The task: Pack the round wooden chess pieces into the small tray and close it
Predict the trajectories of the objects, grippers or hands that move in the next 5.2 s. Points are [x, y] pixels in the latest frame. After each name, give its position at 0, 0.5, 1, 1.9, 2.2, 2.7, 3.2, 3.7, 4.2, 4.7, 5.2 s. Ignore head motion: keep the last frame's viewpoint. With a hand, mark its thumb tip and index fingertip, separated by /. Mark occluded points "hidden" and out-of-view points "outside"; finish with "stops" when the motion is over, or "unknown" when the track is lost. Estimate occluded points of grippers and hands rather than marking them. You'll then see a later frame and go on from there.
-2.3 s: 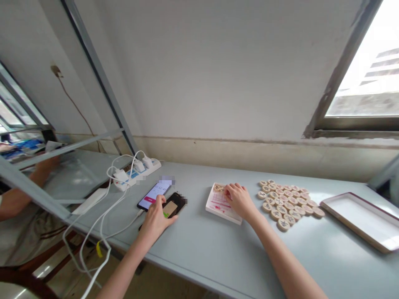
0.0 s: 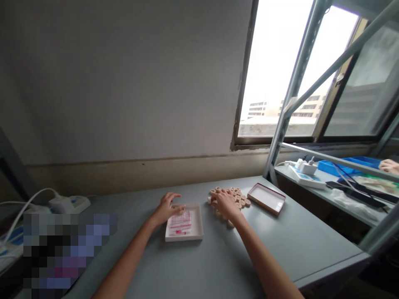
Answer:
round wooden chess piece: [212, 200] [204, 207] [204, 207] [195, 212] [192, 212] stops
round wooden chess piece: hidden hidden hidden hidden hidden hidden [215, 212] [199, 209] [199, 213] stops
left hand: [181, 204]/[180, 197] [178, 212]/[179, 206] [179, 212]/[179, 206] [185, 215]/[185, 209] [184, 216]/[184, 209] [184, 216]/[184, 209] [179, 214]/[179, 209] [178, 214]/[180, 210] [179, 214]/[181, 210] [179, 214]/[180, 210] [184, 214]/[180, 209]
right hand: [213, 201]/[213, 201] [202, 208]/[199, 207] [204, 211]/[202, 206] [195, 215]/[193, 210] [196, 215]/[195, 210] [195, 215]/[194, 217] [214, 216]/[210, 211] [200, 210]/[198, 206] [199, 214]/[199, 212] [200, 212]/[200, 215] [225, 215]/[223, 210]

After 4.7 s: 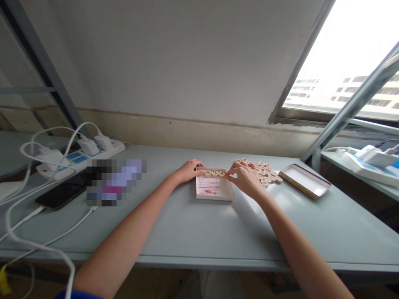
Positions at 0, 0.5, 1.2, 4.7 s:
round wooden chess piece: hidden [252, 182] [203, 177] [204, 173]
left hand: [204, 172]/[205, 170] [209, 173]/[204, 168] [204, 165]/[205, 167] [199, 166]/[197, 172]
right hand: [226, 174]/[225, 178] [252, 184]/[250, 179] [205, 179]/[201, 171] [288, 205]/[292, 196]

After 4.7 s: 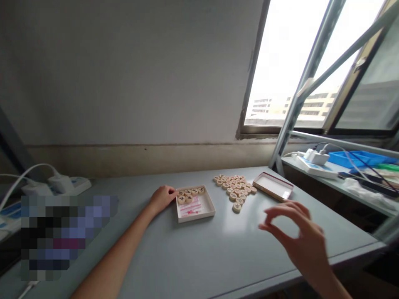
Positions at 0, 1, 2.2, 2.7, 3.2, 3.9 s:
round wooden chess piece: hidden hidden [227, 184] [205, 195] [204, 196] hidden
left hand: [178, 191]/[176, 198] [180, 188]/[174, 201] [183, 195]/[176, 203] [182, 195]/[176, 202] [182, 193]/[175, 203] [185, 191]/[172, 206]
right hand: [256, 218]/[258, 208] [198, 200]/[197, 191] [226, 185]/[226, 184] [203, 200]/[204, 194] [210, 189]/[211, 190] [194, 203]/[190, 196]

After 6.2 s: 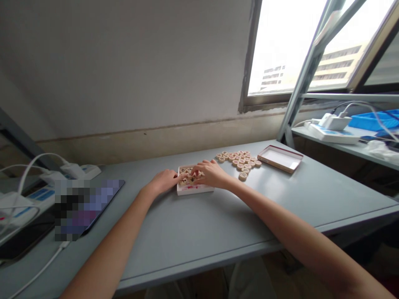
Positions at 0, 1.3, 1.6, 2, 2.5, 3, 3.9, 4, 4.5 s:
round wooden chess piece: hidden hidden hidden hidden hidden [220, 163] [203, 174] stops
left hand: [188, 174]/[176, 185] [178, 170]/[177, 178] [179, 169]/[177, 178] [178, 170]/[177, 176] [178, 170]/[178, 176] [184, 174]/[172, 183] stops
right hand: [194, 181]/[193, 175] [197, 174]/[198, 170] [196, 177]/[199, 172] [202, 171]/[203, 172] [213, 162]/[211, 161] [216, 163]/[217, 161] [209, 163]/[209, 164] [217, 160]/[215, 157] [219, 163]/[217, 162]

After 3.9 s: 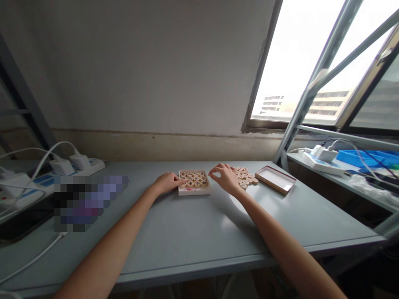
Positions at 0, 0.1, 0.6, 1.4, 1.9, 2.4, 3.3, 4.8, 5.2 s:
round wooden chess piece: hidden hidden hidden hidden hidden [217, 173] [189, 186] hidden hidden
left hand: [187, 180]/[175, 189] [187, 178]/[175, 188] [186, 178]/[175, 188] [191, 186]/[176, 191] [189, 189]/[175, 194] [192, 189]/[177, 192] [189, 186]/[175, 191] [191, 187]/[176, 190] [192, 184]/[176, 191]
right hand: [212, 174]/[211, 174] [219, 172]/[217, 169] [220, 175]/[218, 174] [217, 172]/[215, 166] [225, 170]/[221, 167] [215, 173]/[215, 170] [193, 187]/[190, 186] [199, 189]/[195, 184] [200, 189]/[202, 189]

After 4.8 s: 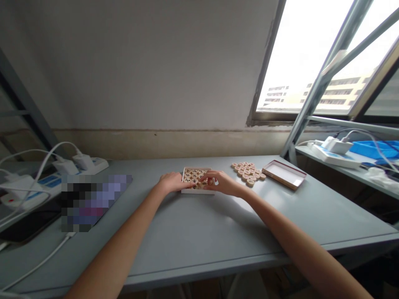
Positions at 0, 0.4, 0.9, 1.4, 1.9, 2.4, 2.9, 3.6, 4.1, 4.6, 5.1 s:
small white tray: [198, 181] [198, 181] [198, 181] [198, 181] [200, 181] [200, 181] [200, 182] [201, 181] [206, 188] stops
round wooden chess piece: [203, 183] [206, 184] [207, 184] [210, 187] stops
round wooden chess piece: hidden hidden hidden [249, 183] [249, 184] [212, 182] [213, 182] [221, 187] stops
round wooden chess piece: hidden hidden hidden hidden hidden hidden hidden [234, 167] [204, 169] [195, 177] [194, 177]
round wooden chess piece: hidden hidden hidden hidden hidden hidden hidden hidden hidden [237, 171] [225, 166]
left hand: [196, 184]/[181, 188] [197, 181]/[181, 189] [196, 183]/[180, 189] [190, 179]/[179, 190] [184, 168]/[180, 172] [184, 171]/[185, 169] [184, 171]/[185, 169] [184, 171]/[186, 170] [192, 169]/[192, 173] [194, 170]/[192, 173] [195, 172]/[192, 173]
right hand: [204, 187]/[200, 181] [206, 187]/[208, 186] [206, 187]/[204, 183] [249, 184]/[248, 182] [245, 183]/[245, 182] [211, 185]/[211, 183] [209, 185]/[214, 183] [233, 165]/[234, 166] [202, 172]/[203, 167] [237, 173]/[234, 169] [225, 166]/[224, 167]

